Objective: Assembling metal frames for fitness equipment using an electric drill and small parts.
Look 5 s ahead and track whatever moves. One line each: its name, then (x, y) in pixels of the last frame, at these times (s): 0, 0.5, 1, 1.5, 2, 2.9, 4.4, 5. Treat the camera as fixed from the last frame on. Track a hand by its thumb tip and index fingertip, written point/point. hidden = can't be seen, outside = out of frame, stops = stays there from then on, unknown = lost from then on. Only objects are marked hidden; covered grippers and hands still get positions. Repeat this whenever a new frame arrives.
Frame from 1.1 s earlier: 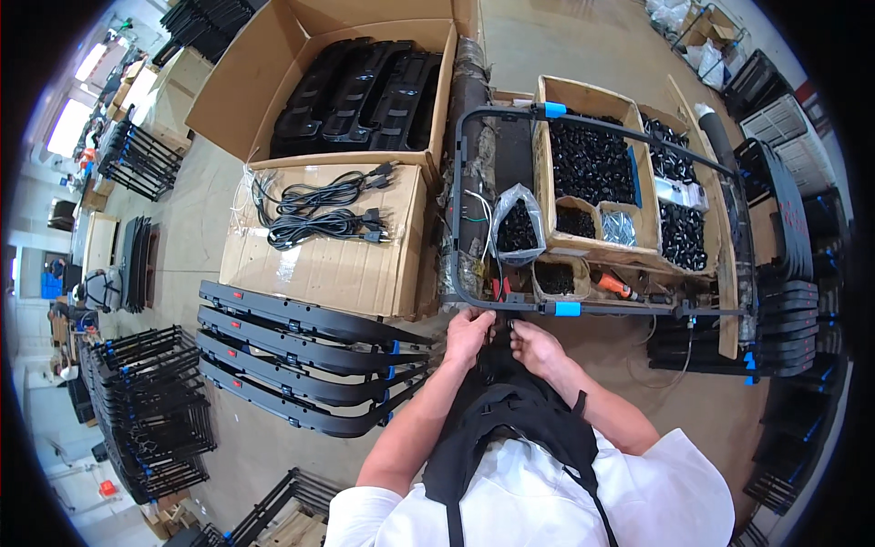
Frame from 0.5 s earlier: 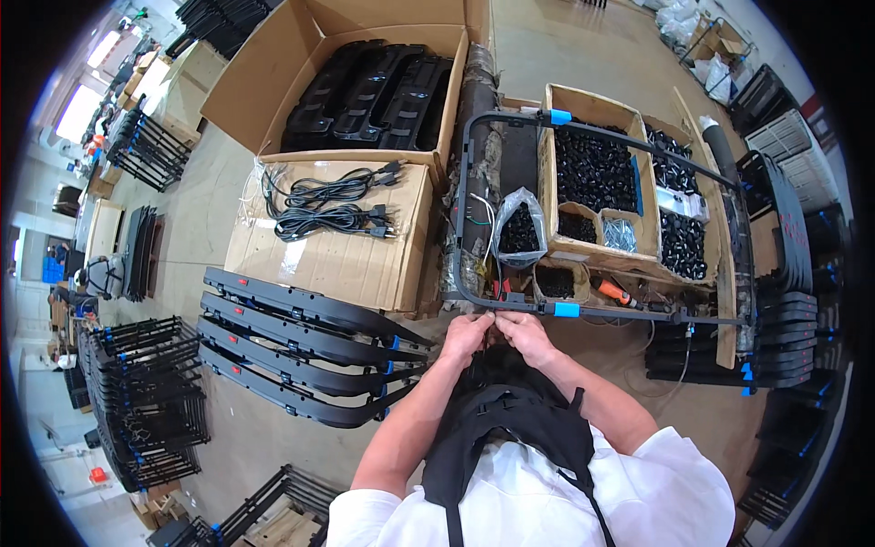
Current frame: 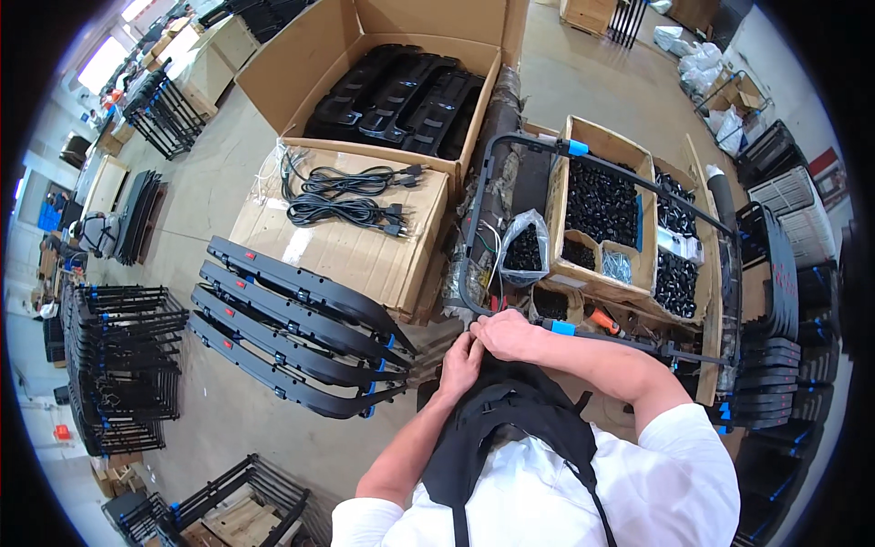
red-handled pliers: (498, 302) (498, 302) (498, 302) (498, 302) (498, 302) (500, 364) (513, 365) (498, 360)
black power cord with exposed wires: (495, 290) (484, 328) (483, 329) (480, 329) (483, 338) (480, 330) (471, 299) (512, 270)
left hand: (481, 338)/(481, 340) (475, 340)/(478, 336) (477, 339)/(484, 343) (475, 338)/(479, 336) (473, 347)/(476, 350) (481, 339)/(489, 343) (479, 313)/(470, 323) (509, 287)/(495, 284)
right hand: (485, 338)/(484, 333) (489, 332)/(485, 324) (486, 335)/(478, 330) (480, 335)/(483, 331) (497, 350)/(510, 329) (498, 386)/(511, 358) (500, 390)/(508, 345) (486, 378)/(500, 341)

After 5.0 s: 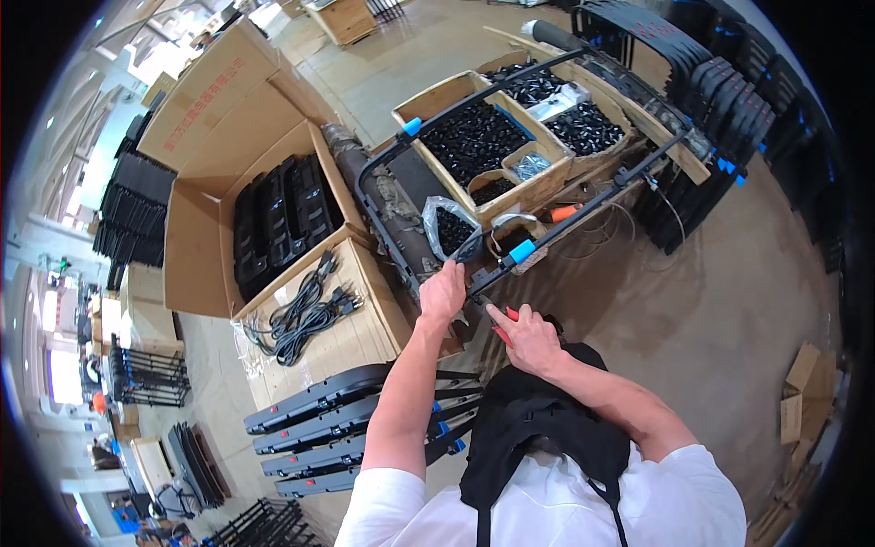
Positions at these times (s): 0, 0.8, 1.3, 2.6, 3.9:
red-handled pliers: (500, 321) (490, 324) (495, 322) (525, 271) (483, 281)
black power cord with exposed wires: (463, 252) (466, 248) (464, 248) (492, 242) (453, 270)
left hand: (464, 265)/(456, 273) (460, 261)/(454, 273) (457, 263)/(453, 277) (486, 242)/(479, 241) (245, 248)/(239, 246)
right hand: (513, 342)/(493, 308) (498, 348)/(489, 307) (506, 353)/(492, 309) (525, 290)/(523, 282) (574, 301)/(573, 293)

